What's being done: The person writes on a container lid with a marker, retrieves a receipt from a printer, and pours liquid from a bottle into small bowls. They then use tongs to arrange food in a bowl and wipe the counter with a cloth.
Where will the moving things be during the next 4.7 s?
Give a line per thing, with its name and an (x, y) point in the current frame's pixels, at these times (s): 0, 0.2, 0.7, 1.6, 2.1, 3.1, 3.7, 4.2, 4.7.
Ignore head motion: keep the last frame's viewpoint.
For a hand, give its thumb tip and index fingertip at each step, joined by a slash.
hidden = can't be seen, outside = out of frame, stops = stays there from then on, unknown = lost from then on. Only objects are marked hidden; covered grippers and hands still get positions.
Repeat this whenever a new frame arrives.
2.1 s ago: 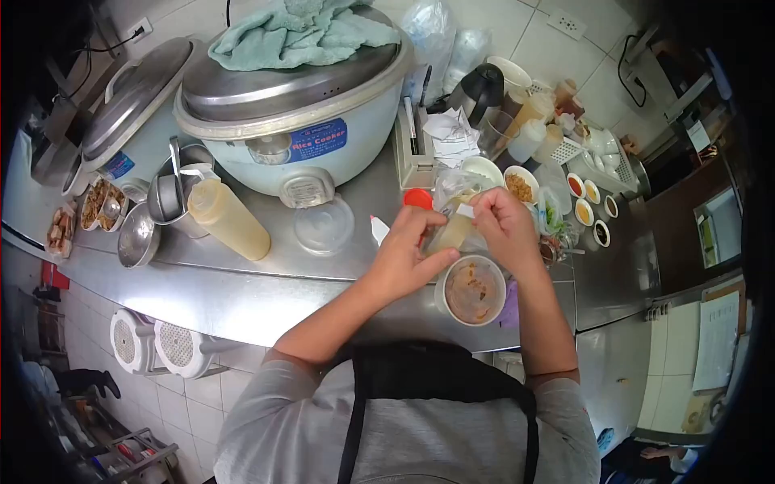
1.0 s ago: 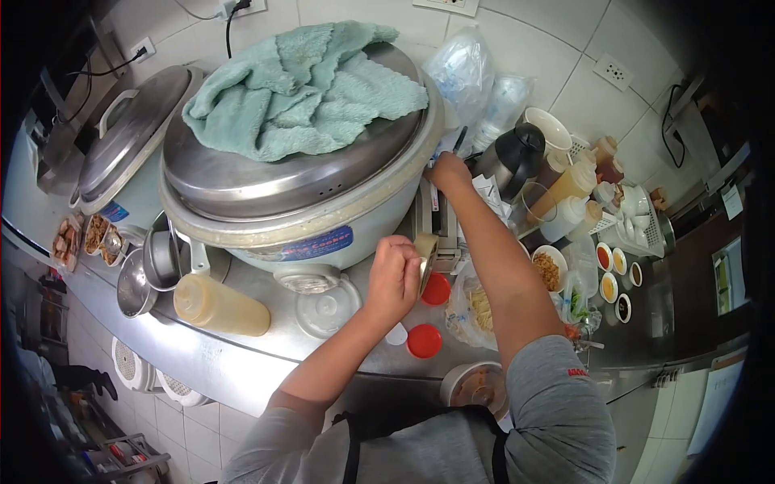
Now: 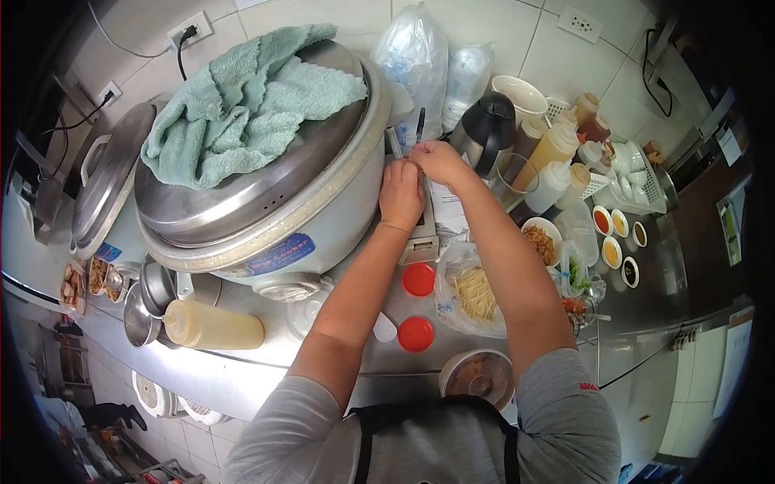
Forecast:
roll of clear yellowish tape: hidden hidden (411, 180) (411, 196) stops
small white paper scrap: hidden hidden hidden hidden hidden (440, 319) (442, 332) (452, 331) (451, 350)
left hand: (419, 174)/(415, 170) (421, 173)/(419, 170) (417, 202)/(416, 201) (425, 277)/(427, 276) (426, 270)/(423, 269) (437, 321)/(437, 324) (442, 334)/(446, 333) (449, 333)/(446, 332) (437, 349)/(431, 347)
right hand: (412, 154)/(412, 155) (426, 165)/(421, 172) (442, 206)/(436, 199) (420, 251)/(428, 257) (430, 249)/(437, 255) (447, 331)/(445, 318) (446, 340)/(447, 333) (467, 327)/(464, 323) (468, 327)/(465, 333)

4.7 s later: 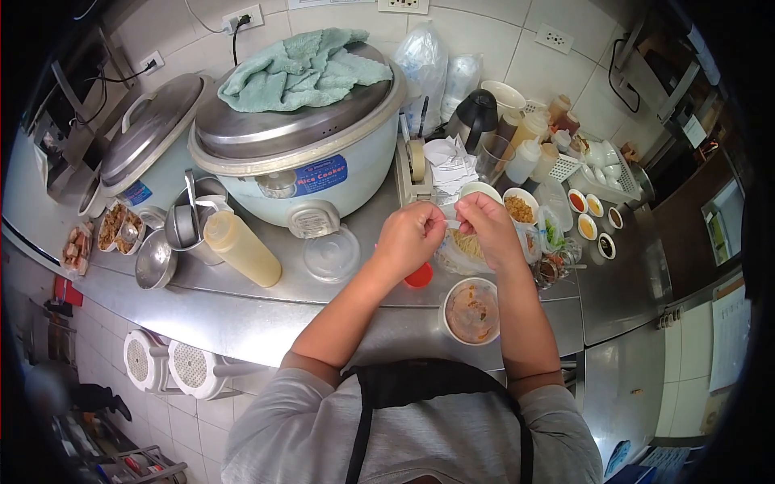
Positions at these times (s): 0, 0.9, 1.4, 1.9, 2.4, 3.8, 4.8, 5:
small white paper scrap: (452, 224) (465, 233) (514, 288) (633, 402) hidden hidden hidden hidden
wooden clothespin: (636, 391) (636, 391) (636, 391) (636, 391) (636, 391) (421, 382) hidden hidden
blue cloth: (618, 454) (618, 454) (618, 454) (618, 454) (618, 454) (627, 407) hidden hidden
left hand: (442, 224)/(437, 223) (463, 232)/(456, 231) (511, 275)/(507, 278) (616, 381)/(615, 375) (636, 420)/(638, 415) (424, 392)/(428, 393) (373, 374)/(374, 374) (363, 386)/(364, 385)
right hand: (462, 199)/(460, 210) (470, 235)/(468, 238) (521, 292)/(518, 288) (631, 408)/(634, 408) unknown

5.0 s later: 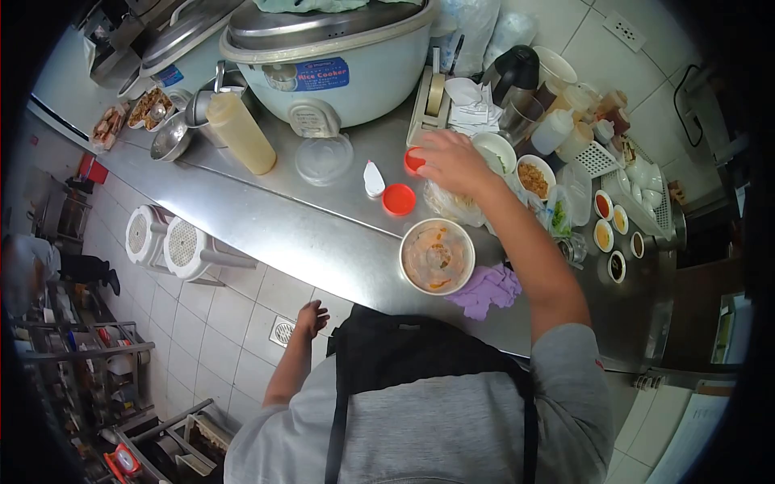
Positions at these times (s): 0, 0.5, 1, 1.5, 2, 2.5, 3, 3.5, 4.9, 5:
paper food container with clear lid: (437, 257) (437, 257) (437, 257) (437, 257) (437, 257) (425, 251) (353, 237) (361, 234) (311, 210) (295, 204)
strip of clear tape: hidden hidden hidden (402, 168) (407, 182) (379, 217) (341, 229) (361, 234) hidden hidden
left hand: (318, 302)/(321, 303) (264, 288)/(266, 300) (393, 143)/(402, 147) (424, 127)/(420, 132) (406, 134)/(399, 134) (339, 184)/(338, 185) (288, 211)/(289, 216) (331, 221)/(326, 225) (286, 210)/(291, 204) (277, 210)/(278, 206)
right hand: (426, 167)/(419, 153) (439, 114)/(447, 125) (419, 107)/(422, 115) (383, 225)/(391, 233) (403, 226)/(410, 234) (447, 272)/(453, 279) (407, 256)/(414, 263) (394, 250)/(395, 255) (374, 173)/(375, 163) (411, 94)/(411, 93)

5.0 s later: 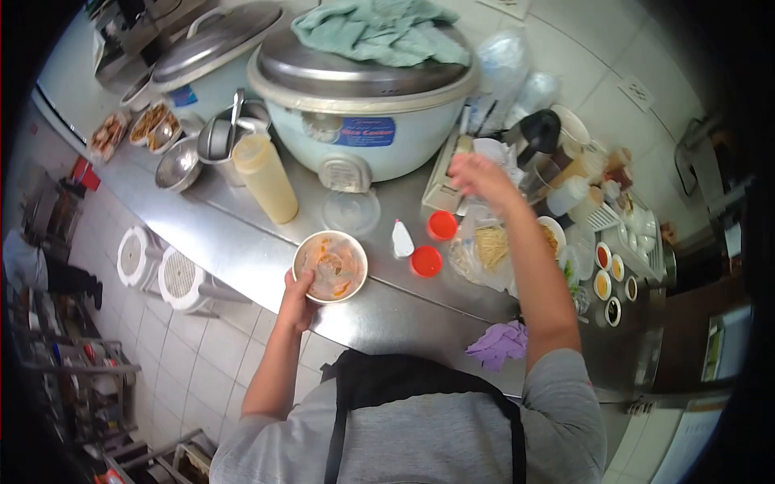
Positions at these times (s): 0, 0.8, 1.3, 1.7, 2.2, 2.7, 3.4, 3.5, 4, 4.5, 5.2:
white marker pen: (465, 120) (513, 114) (393, 281) (417, 263) (371, 240) (355, 253) (354, 260) (350, 263) (353, 264) (353, 265) (367, 258)
black marker cap: hidden hidden (362, 311) (328, 287) (297, 263) stops
left hand: (311, 273)/(307, 264) (323, 273)/(308, 261) (368, 320)/(368, 306) (337, 331)/(336, 349) (314, 263)/(307, 262) stops
right hand: (457, 166)/(453, 161) (502, 114)/(507, 113) (372, 294)/(373, 289) (392, 259)/(395, 264) (346, 239)/(352, 239) (330, 257)/(337, 253) (327, 262)/(337, 261) (324, 265)/(333, 263) (328, 266)/(337, 266) (329, 263)/(337, 263) (342, 258)/(350, 259)

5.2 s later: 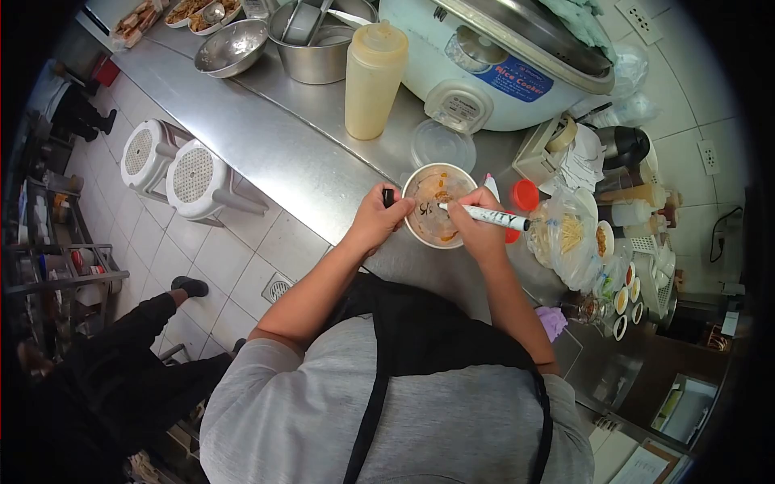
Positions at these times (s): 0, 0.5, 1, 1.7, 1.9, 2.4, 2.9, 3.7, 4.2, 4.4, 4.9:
paper food container with clear lid: (440, 206) (441, 206) (441, 206) (442, 205) (441, 206) (311, 161) (296, 113) stops
white marker pen: (487, 215) (487, 220) (499, 216) (507, 216) (504, 218) (544, 219) (544, 214) (618, 268) (649, 136) (627, 118) (646, 144)
black marker cap: (387, 196) (388, 196) (389, 197) (388, 197) (389, 196) (257, 175) (375, 196) hidden hidden hidden hidden
left hand: (413, 200)/(399, 198) (413, 200)/(399, 197) (413, 200)/(399, 198) (414, 201)/(400, 198) (413, 200)/(400, 199) (275, 169)/(271, 168) (398, 196)/(387, 198) (492, 226)/(500, 200) (467, 224)/(475, 195) (466, 222)/(473, 197) (461, 216)/(465, 193)
right hand: (454, 206)/(464, 209) (455, 208)/(464, 211) (465, 204)/(474, 210) (472, 206)/(482, 209) (471, 206)/(481, 210) (510, 203)/(520, 206) (490, 198)/(495, 204) (550, 206)/(540, 219) (606, 115)/(609, 120) (592, 106)/(598, 114) (534, 192)/(534, 190)

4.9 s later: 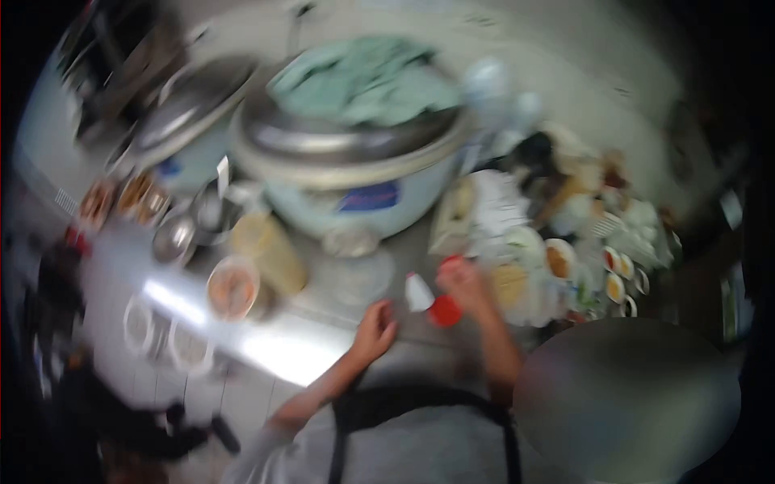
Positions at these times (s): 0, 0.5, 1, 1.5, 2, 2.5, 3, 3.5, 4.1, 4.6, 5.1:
white marker pen: (514, 167) (544, 186) hidden hidden hidden hidden hidden hidden hidden hidden hidden
white printed receipt: hidden hidden hidden hidden (738, 165) (744, 187) hidden (724, 256) (725, 155) hidden hidden
white printed receipt: hidden hidden hidden hidden hidden hidden hidden (719, 248) (694, 183) (628, 191) (516, 289)
left hand: (393, 324)/(388, 304) (391, 323)/(390, 307) (644, 230)/(646, 223) unknown
right hand: (443, 275)/(445, 272) (563, 344)/(567, 329) (649, 353)/(646, 353) (645, 338)/(643, 338) (644, 338)/(644, 338) (644, 339)/(644, 338) (653, 332)/(651, 330) (727, 263)/(724, 259) (731, 176)/(731, 174) unknown

